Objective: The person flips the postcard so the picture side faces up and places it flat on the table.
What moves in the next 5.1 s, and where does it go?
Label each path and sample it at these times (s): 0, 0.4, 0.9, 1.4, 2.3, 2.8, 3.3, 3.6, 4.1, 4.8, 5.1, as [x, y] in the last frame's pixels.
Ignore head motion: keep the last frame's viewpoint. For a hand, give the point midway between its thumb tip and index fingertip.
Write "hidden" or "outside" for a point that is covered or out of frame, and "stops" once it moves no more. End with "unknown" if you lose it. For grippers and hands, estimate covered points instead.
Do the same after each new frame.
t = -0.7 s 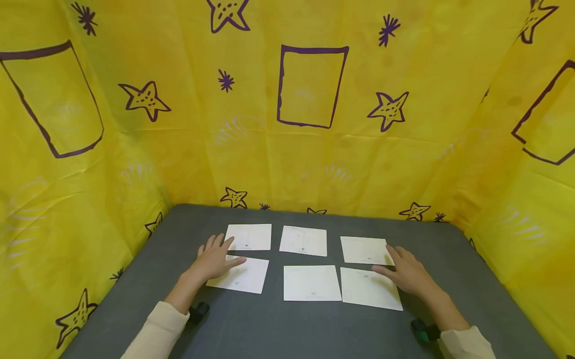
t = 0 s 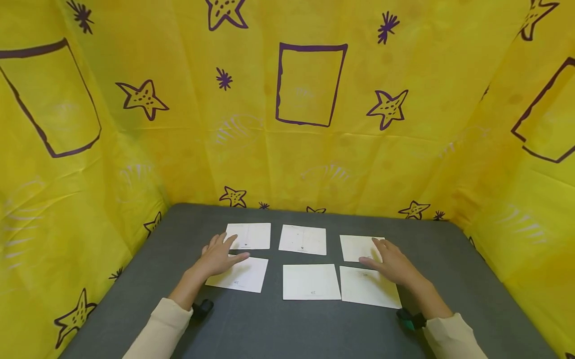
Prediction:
right hand: [366, 251] [356, 246] [347, 241] [337, 238] [309, 229] [296, 227] [283, 226] [276, 227] [267, 229] [258, 235] [258, 237]

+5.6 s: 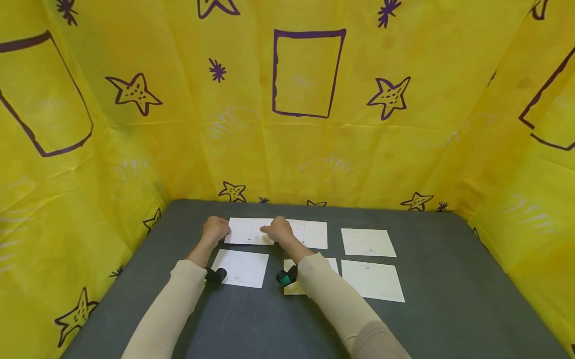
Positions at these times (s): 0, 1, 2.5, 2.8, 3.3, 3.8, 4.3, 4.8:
postcard with white back and blue front with large characters: [251, 231] [250, 230] [252, 223] [254, 221] [255, 216] stops
left hand: [223, 230] [223, 233] [224, 220] [224, 217] stops
right hand: [262, 233] [270, 234] [272, 224] [274, 221] [275, 216] stops

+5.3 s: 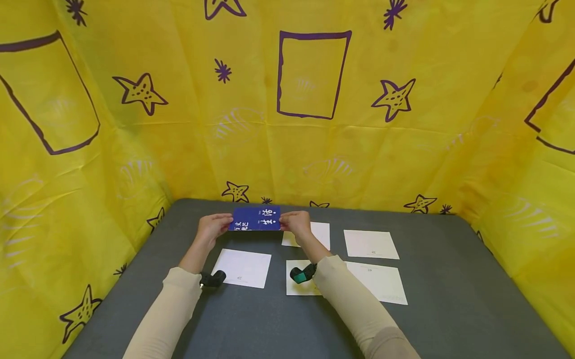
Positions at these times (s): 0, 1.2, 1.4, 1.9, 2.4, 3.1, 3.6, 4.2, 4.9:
left hand: [227, 218] [227, 221] [226, 221] [224, 225] [224, 224] [250, 222] [271, 225] [283, 233] [284, 236]
right hand: [276, 219] [272, 226] [271, 227] [270, 232] [275, 231] [291, 224] [303, 221] [322, 228] [323, 235]

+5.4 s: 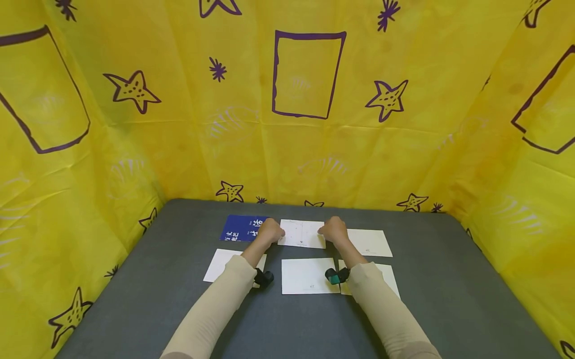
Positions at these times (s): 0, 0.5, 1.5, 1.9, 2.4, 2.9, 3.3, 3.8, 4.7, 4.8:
postcard with white back and blue front with small text: [302, 234] [302, 233] [303, 233] [302, 232] [303, 230] [303, 228] [305, 227] [307, 225] stops
left hand: [277, 237] [275, 237] [276, 233] [276, 232] [276, 231] [277, 230] [278, 229] [279, 226] [279, 222] [279, 221]
right hand: [319, 235] [320, 233] [322, 233] [323, 230] [323, 229] [324, 232] [326, 231] [328, 229] [330, 225] [331, 223]

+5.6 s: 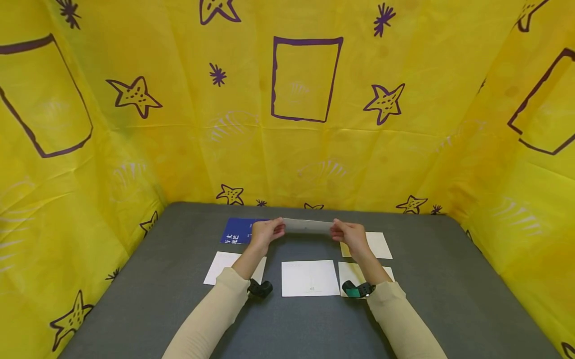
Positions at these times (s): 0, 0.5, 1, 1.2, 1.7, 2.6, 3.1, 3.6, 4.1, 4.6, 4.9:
left hand: [279, 222] [280, 224] [279, 226] [279, 226] [280, 226] [280, 233] [280, 236] [278, 236] [295, 234] [319, 240] [333, 245]
right hand: [331, 224] [330, 227] [328, 229] [328, 230] [328, 231] [329, 233] [327, 236] [330, 236] [355, 234] [369, 237] [377, 239]

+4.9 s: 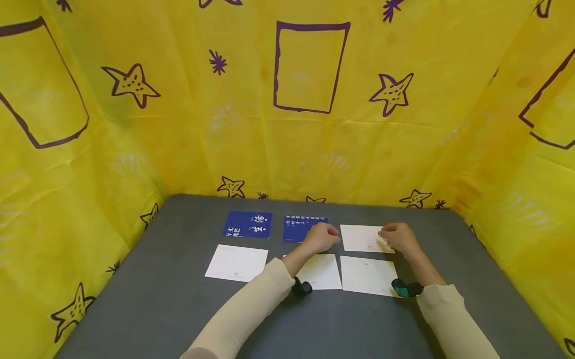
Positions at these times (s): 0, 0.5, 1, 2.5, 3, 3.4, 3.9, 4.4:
left hand: [336, 240] [346, 243] [347, 238] [340, 242] [339, 242] [338, 243] [340, 240] [341, 238]

